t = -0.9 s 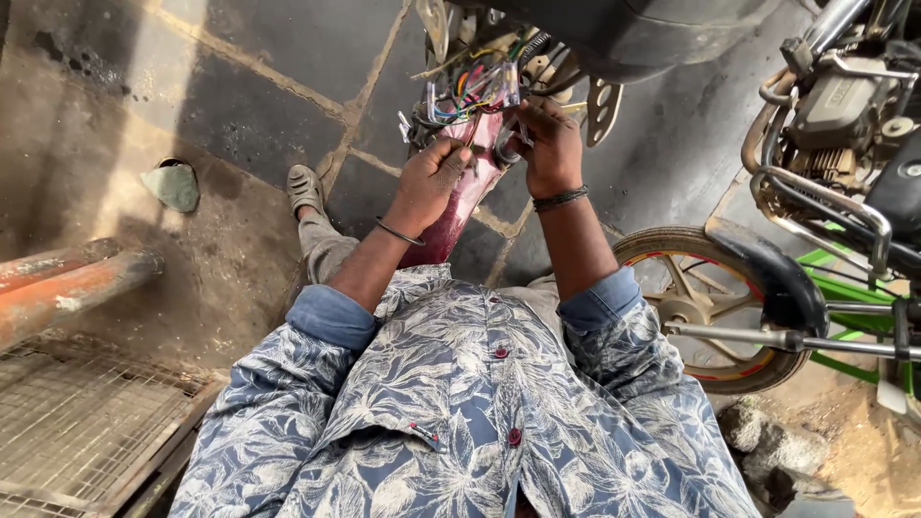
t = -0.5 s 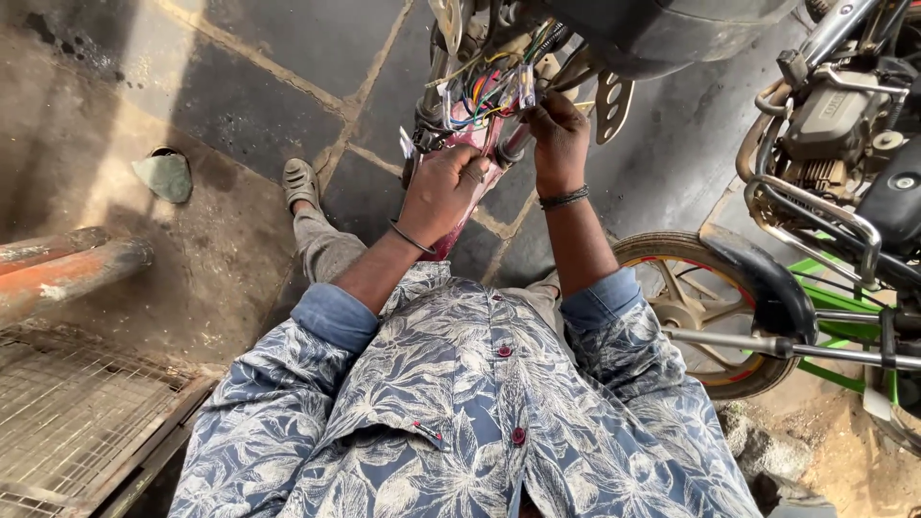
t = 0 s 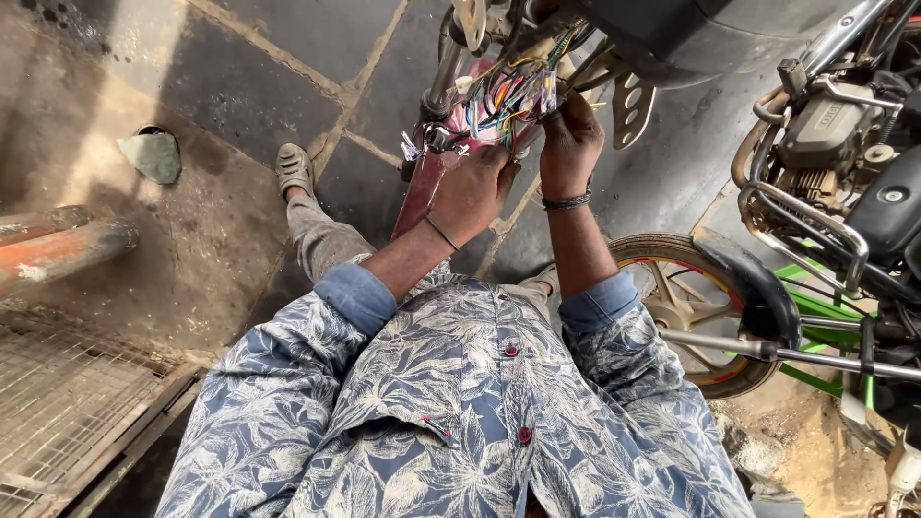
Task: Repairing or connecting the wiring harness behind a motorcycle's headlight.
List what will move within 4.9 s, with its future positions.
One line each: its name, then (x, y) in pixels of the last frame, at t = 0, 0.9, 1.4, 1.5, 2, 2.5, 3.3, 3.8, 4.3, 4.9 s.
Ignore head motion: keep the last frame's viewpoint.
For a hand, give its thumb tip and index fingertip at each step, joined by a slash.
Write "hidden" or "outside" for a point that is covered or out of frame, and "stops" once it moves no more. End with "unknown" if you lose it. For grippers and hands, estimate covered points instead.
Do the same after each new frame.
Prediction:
multicolored wiring harness with connectors: (511, 95) (502, 83) (498, 83) (497, 80) (499, 80) (509, 89) (515, 98) (506, 105) (515, 94) (527, 107)
left hand: (516, 169)/(507, 164) (469, 151)/(491, 149) (463, 142)/(492, 148) (467, 145)/(492, 148) (480, 157)/(483, 155) (485, 164)/(479, 161) (474, 126)/(475, 122) (504, 162)/(501, 149) (463, 117)/(463, 109) (485, 151)/(486, 149)
right hand: (550, 100)/(551, 85) (545, 102)/(545, 93) (540, 104)/(545, 89) (536, 106)/(544, 88) (503, 154)/(492, 145) (511, 150)/(504, 153) (529, 156)/(502, 156) (527, 158)/(512, 149) (522, 147)/(504, 135) (565, 144)/(567, 157)

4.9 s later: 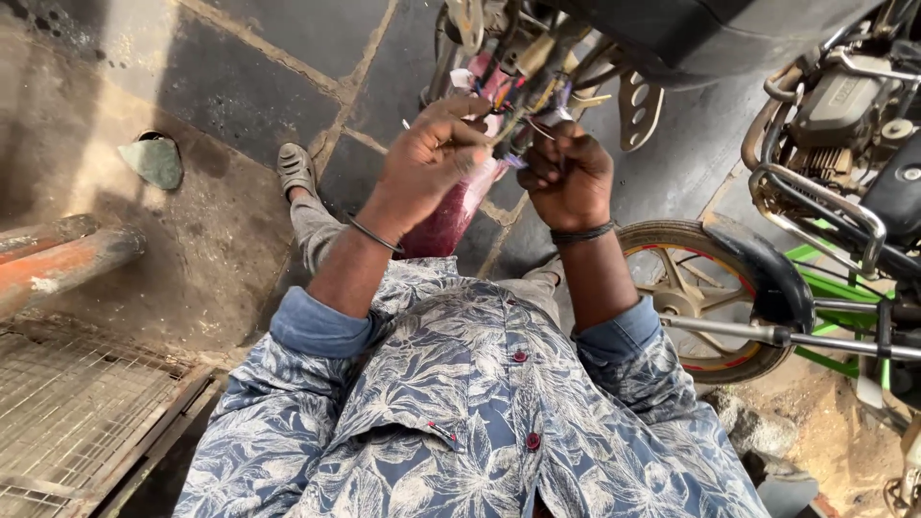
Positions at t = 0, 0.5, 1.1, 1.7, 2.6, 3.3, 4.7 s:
multicolored wiring harness with connectors: (524, 104) (533, 101) (525, 95) (538, 101) (514, 85) (512, 89) (509, 93)
left hand: (482, 152)/(484, 149) (535, 186)/(522, 175) (551, 193)/(534, 145) (525, 140)/(528, 103) (497, 103)/(503, 92) (493, 96)/(498, 88) (498, 107)/(499, 97)
right hand: (565, 139)/(567, 152) (585, 144)/(581, 155) (579, 140)/(576, 151) (564, 137)/(562, 143) (523, 155)/(517, 122) (517, 164)/(512, 151) (504, 162)/(506, 153)

